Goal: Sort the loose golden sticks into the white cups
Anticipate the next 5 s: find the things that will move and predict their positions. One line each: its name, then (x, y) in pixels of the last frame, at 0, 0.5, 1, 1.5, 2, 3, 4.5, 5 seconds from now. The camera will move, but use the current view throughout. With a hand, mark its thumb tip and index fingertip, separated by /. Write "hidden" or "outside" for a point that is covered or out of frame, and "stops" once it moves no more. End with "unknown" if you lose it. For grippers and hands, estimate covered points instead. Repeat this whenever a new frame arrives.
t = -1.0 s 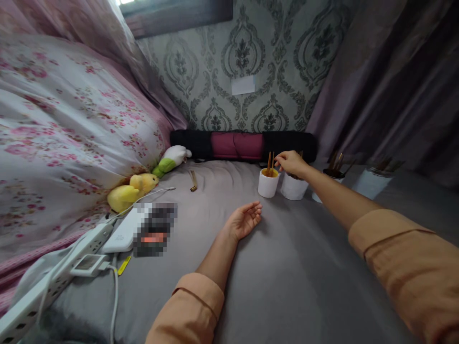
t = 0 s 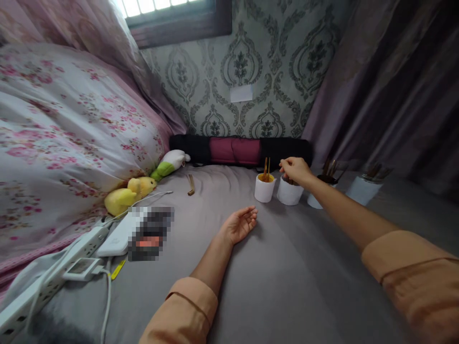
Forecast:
left hand: (250, 210)/(253, 208) (250, 210)/(253, 208) (250, 210)/(253, 208) (250, 210)/(253, 208) (248, 208)/(251, 207) (221, 194)/(219, 193) unknown
right hand: (281, 161)/(279, 166) (283, 161)/(281, 170) (275, 177)/(274, 187) (261, 196)/(260, 206) (260, 201)/(259, 210) stops

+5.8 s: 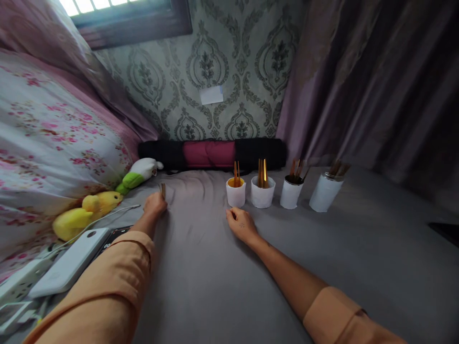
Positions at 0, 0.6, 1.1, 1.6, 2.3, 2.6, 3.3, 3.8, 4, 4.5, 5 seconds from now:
golden stick with a flattened tip: hidden hidden hidden hidden hidden (169, 191) (177, 193) (183, 196) (188, 198) (199, 202) (206, 204)

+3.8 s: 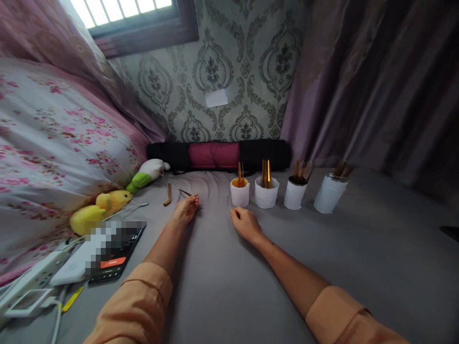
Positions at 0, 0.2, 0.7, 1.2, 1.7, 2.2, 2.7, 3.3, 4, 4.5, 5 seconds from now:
golden stick with a flattened tip: (189, 195) (193, 197) (204, 201) (210, 203) (212, 201) (212, 189) (226, 189) (237, 199) (246, 196) (245, 197) (242, 202)
left hand: (197, 199)/(197, 195) (201, 201)/(201, 197) (215, 207)/(216, 204) (223, 214)/(225, 212) (222, 216)/(226, 213) (221, 216)/(225, 211) (220, 218)/(225, 213) (220, 221)/(226, 215) (221, 216)/(224, 212) (227, 217)/(231, 218) (230, 221)/(234, 220)
right hand: (232, 211)/(232, 219) (233, 211)/(232, 219) (233, 208)/(232, 217) (232, 207)/(231, 216) (232, 208)/(229, 215) (232, 208)/(230, 211) (232, 206)/(228, 206) (231, 205)/(229, 204) (240, 200)/(237, 203) (241, 199)/(238, 205) (240, 200)/(237, 207)

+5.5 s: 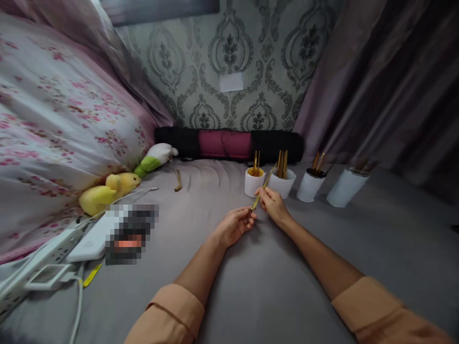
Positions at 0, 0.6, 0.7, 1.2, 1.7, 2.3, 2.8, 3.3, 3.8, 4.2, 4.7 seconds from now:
golden stick with a flattened tip: (262, 190) (265, 190) (266, 190) (265, 190) (262, 189) (260, 187) (271, 175) (274, 164) (276, 153) (269, 156) (258, 160)
left hand: (250, 212)/(254, 209) (251, 211)/(254, 210) (252, 211)/(255, 210) (250, 211)/(253, 210) (249, 210)/(250, 209) (246, 208)/(249, 207) (244, 207)/(248, 206) stops
right hand: (260, 189)/(256, 195) (278, 173)/(271, 177) (281, 170)/(274, 174) (280, 163)/(277, 169) (276, 163)/(273, 168) (275, 159)/(272, 163) (287, 143)/(286, 151) unknown

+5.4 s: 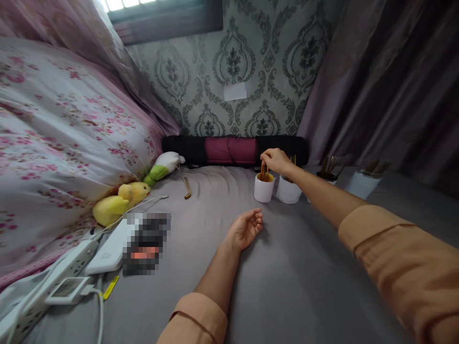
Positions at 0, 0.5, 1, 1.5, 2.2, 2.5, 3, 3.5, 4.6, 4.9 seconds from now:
left hand: (256, 212)/(260, 210) (257, 212)/(259, 210) (256, 212)/(259, 210) (256, 213)/(260, 210) (256, 212)/(260, 210) (256, 212)/(259, 210) (256, 212)/(259, 210) (255, 211)/(258, 211) (248, 205)/(249, 205) (241, 201)/(240, 201)
right hand: (263, 156)/(261, 161) (262, 157)/(259, 159) (262, 156)/(259, 157) (263, 156)/(261, 155) (266, 151)/(263, 153) (269, 149)/(267, 153) (278, 151)/(275, 162) (286, 163)/(280, 175) (266, 197)/(263, 206) (266, 198)/(262, 208)

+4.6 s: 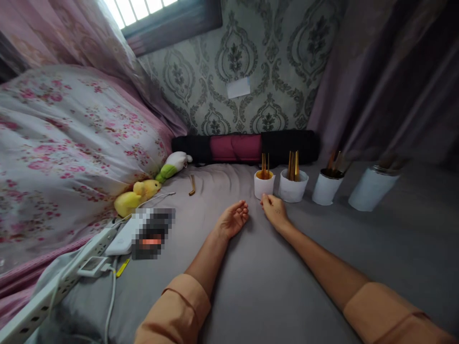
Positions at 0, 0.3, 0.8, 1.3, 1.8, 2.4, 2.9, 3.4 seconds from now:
left hand: (244, 202)/(244, 203) (238, 198)/(237, 198) (218, 190)/(217, 190) (198, 192)/(199, 192) (190, 190)/(190, 189) (194, 190)/(193, 189) stops

